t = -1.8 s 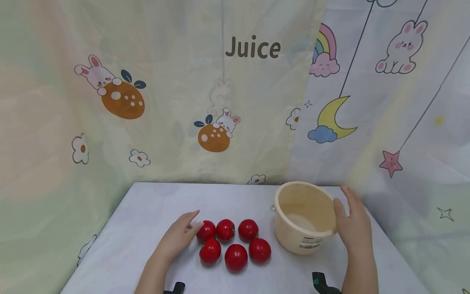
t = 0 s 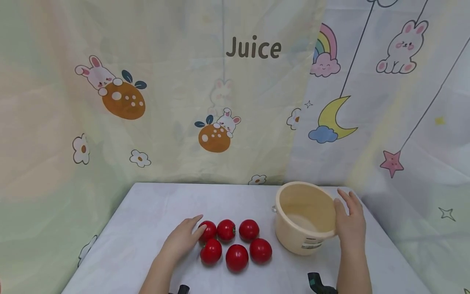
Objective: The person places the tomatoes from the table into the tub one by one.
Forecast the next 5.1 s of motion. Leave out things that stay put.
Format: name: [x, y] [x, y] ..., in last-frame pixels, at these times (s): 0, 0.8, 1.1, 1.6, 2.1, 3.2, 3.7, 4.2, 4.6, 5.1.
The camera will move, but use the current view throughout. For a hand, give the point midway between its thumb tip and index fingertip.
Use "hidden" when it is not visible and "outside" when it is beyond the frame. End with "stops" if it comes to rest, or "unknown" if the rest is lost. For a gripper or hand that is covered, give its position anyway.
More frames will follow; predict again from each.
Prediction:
red tomato: [208, 231] [207, 231] [206, 229] [209, 219] [230, 205] [290, 192] [317, 198] [345, 213] [353, 222] [337, 229]
red tomato: [211, 252] [211, 252] [211, 252] [208, 242] [208, 232] stops
left hand: [205, 224] [209, 226] [207, 225] [207, 214] [226, 199] [276, 185] [298, 189] [319, 204] [325, 215] [325, 218]

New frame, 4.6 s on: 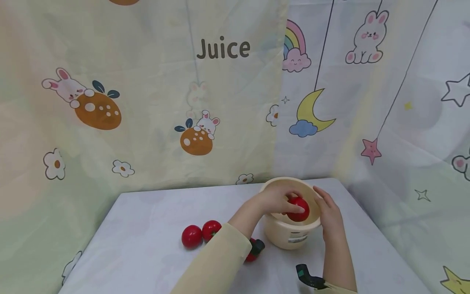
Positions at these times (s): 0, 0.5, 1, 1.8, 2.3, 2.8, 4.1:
red tomato: [297, 209] [275, 215] stops
left hand: [305, 207] [306, 210] [307, 209] [294, 193] [272, 192] [251, 188] [195, 220]

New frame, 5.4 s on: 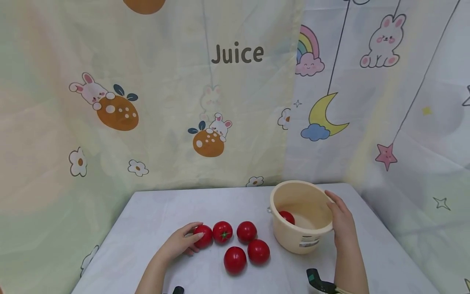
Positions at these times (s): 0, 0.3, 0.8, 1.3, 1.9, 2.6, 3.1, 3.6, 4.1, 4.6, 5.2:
red tomato: [203, 237] [202, 237] [201, 235] [203, 220] [221, 200] [248, 191] [263, 190] [274, 193] [287, 198] [297, 202] [306, 228]
left hand: [204, 231] [204, 231] [203, 230] [206, 217] [223, 196] [250, 186] [266, 187] [278, 190] [293, 195] [304, 200] [310, 203]

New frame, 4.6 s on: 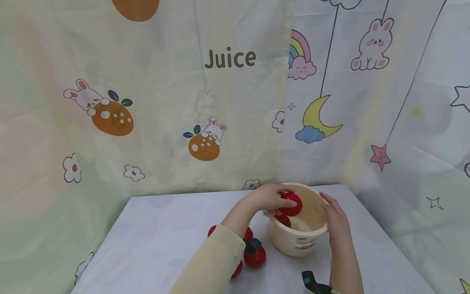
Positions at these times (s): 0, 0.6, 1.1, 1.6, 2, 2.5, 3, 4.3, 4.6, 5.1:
red tomato: [291, 204] [300, 230] hidden hidden hidden hidden hidden hidden hidden hidden
left hand: [298, 201] [304, 204] [303, 203] [297, 198] [281, 193] [253, 196] [226, 216] [216, 233] stops

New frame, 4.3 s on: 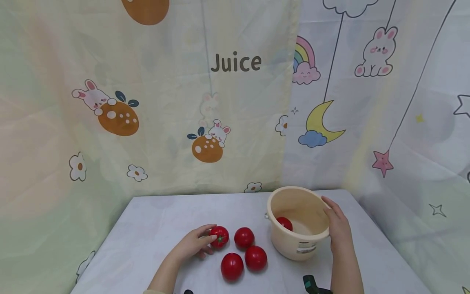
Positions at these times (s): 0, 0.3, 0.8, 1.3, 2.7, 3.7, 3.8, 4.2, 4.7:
red tomato with green stem: [219, 237] [219, 237] [218, 237] [218, 237] [234, 205] [261, 193] [265, 194] [278, 197] [291, 203]
left hand: [218, 234] [218, 234] [217, 233] [217, 233] [233, 203] [261, 189] [265, 190] [279, 194] [294, 200]

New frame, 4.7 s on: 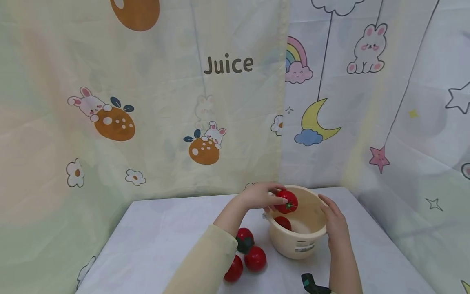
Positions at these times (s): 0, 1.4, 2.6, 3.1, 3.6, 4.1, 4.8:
red tomato with green stem: [286, 202] [301, 227] stops
left hand: [289, 198] [305, 214] [300, 203] [275, 194] [238, 216] [226, 248] [226, 261]

